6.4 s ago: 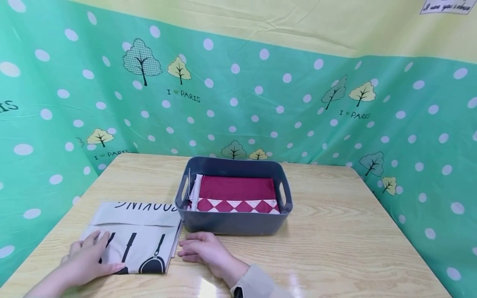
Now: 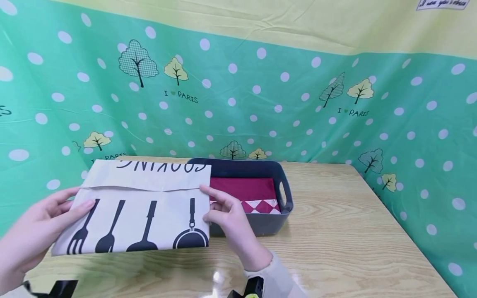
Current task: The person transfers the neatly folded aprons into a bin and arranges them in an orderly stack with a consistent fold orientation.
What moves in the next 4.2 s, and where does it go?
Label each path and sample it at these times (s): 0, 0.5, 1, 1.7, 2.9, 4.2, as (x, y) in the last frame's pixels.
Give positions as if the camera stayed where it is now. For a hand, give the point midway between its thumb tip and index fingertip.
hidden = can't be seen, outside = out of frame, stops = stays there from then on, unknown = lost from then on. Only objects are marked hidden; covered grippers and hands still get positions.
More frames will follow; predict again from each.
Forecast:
folded white apron with black utensil print: (142, 204) (158, 196) (175, 191) (200, 182) (230, 172) (236, 174)
left hand: (86, 199) (106, 188) (124, 183) (150, 171) (184, 160) (191, 162)
right hand: (198, 202) (213, 193) (226, 187) (248, 178) (274, 171) (278, 171)

